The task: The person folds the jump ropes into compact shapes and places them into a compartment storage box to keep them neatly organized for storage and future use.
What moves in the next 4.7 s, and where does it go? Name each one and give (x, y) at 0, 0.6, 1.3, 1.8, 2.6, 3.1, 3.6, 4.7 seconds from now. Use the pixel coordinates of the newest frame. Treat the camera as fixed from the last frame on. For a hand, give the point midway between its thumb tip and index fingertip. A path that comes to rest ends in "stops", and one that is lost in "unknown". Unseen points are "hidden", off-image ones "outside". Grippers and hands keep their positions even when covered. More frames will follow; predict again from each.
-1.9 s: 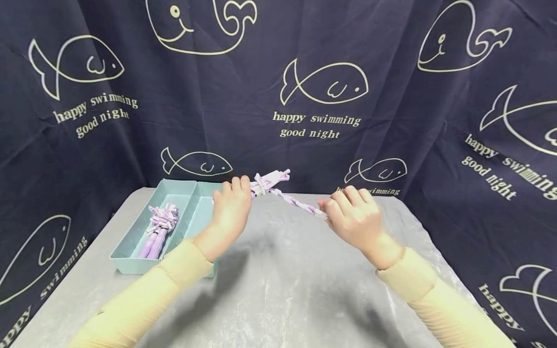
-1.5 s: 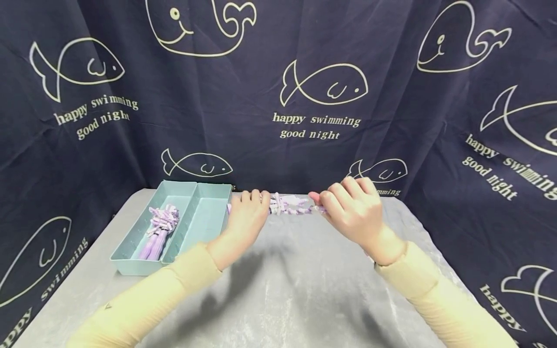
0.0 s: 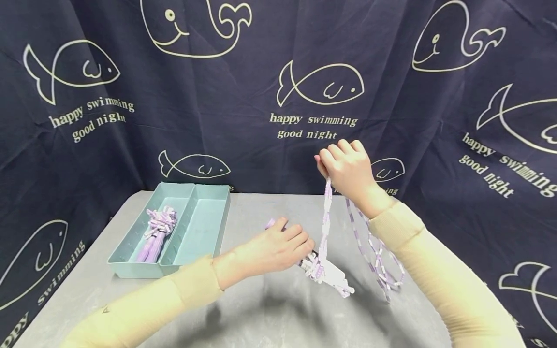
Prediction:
purple and white beaded jump rope: (317, 267) (306, 241) (288, 208) (258, 178) (242, 173) (240, 181) (256, 191) (304, 256)
left hand: (308, 244) (297, 223) (273, 204) (246, 185) (227, 180) (226, 183) (242, 191) (292, 235)
right hand: (331, 155) (328, 179) (332, 205) (333, 215) (322, 231) (329, 219) (316, 216) (321, 176)

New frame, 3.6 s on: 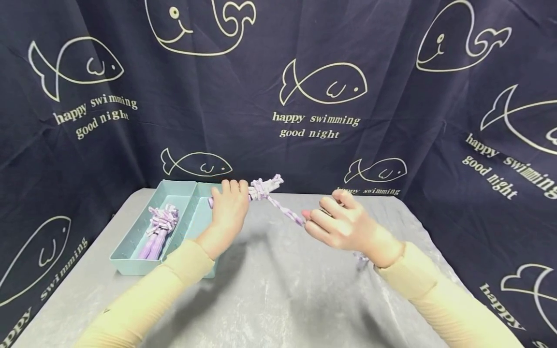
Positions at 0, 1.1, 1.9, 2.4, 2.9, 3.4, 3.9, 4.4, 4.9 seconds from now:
purple and white beaded jump rope: (259, 189) (306, 255) (317, 277) (319, 274) (307, 246) (287, 208) (272, 186) (264, 189) (275, 203)
left hand: (245, 189) (294, 234) (311, 252) (311, 247) (298, 225) (274, 204) (258, 191) (250, 196) (261, 204)
right hand: (319, 215) (324, 175) (325, 164) (323, 175) (319, 190) (320, 204) (316, 213) (310, 222) (312, 207)

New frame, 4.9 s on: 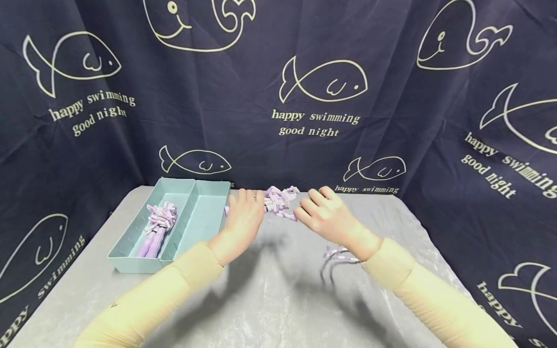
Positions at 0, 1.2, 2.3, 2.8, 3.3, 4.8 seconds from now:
purple and white beaded jump rope: (274, 201) (313, 248) (302, 228) (288, 197) (281, 183) (278, 202)
left hand: (261, 202) (298, 231) (284, 212) (272, 191) (262, 185) (263, 200)
right hand: (312, 206) (334, 167) (348, 184) (334, 206) (320, 225) (320, 213)

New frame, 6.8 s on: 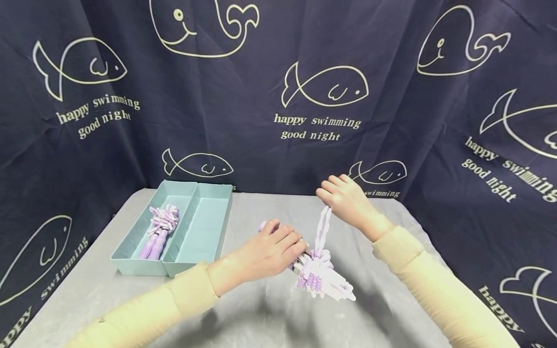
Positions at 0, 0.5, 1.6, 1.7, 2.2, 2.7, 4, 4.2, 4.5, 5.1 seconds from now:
purple and white beaded jump rope: (313, 272) (307, 260) (299, 259) (298, 258) (293, 245) (298, 241) (280, 185) (276, 184) (270, 186) (274, 195)
left hand: (305, 246) (301, 239) (293, 235) (292, 234) (286, 224) (288, 220) (261, 188) (258, 189) (253, 192) (257, 198)
right hand: (329, 193) (326, 205) (326, 212) (326, 212) (326, 212) (318, 224) (305, 249) (306, 252) (311, 253) (312, 253)

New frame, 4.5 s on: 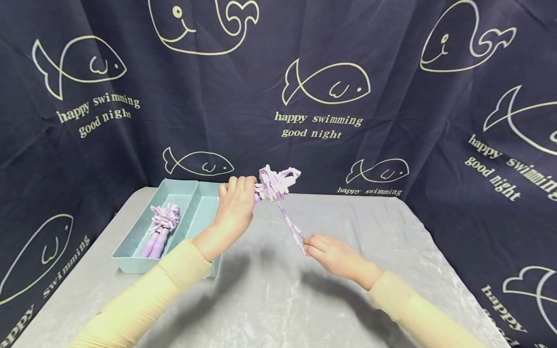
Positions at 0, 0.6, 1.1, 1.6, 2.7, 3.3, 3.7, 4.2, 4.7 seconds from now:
purple and white beaded jump rope: (271, 185) (274, 194) (289, 209) (300, 220) (306, 233) (309, 240) (306, 237) (306, 237) (305, 250)
left hand: (253, 191) (257, 197) (269, 206) (279, 213) (285, 222) (287, 225) (287, 222) (290, 223) (287, 231)
right hand: (311, 252) (312, 252) (321, 229) (323, 201) (319, 213) (315, 222) (316, 215) (321, 214) (331, 240)

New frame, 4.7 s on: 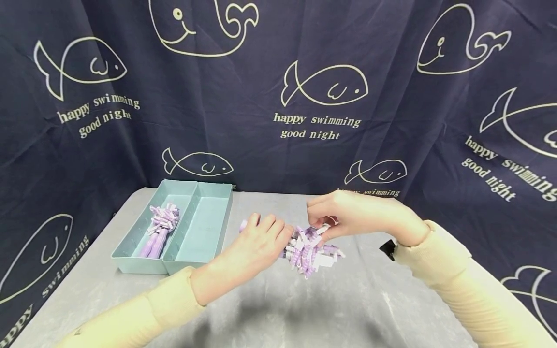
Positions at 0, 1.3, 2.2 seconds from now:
purple and white beaded jump rope: (304, 249) (253, 205) (208, 201)
left hand: (286, 231) (241, 212) (205, 216)
right hand: (328, 239) (334, 205) (331, 233)

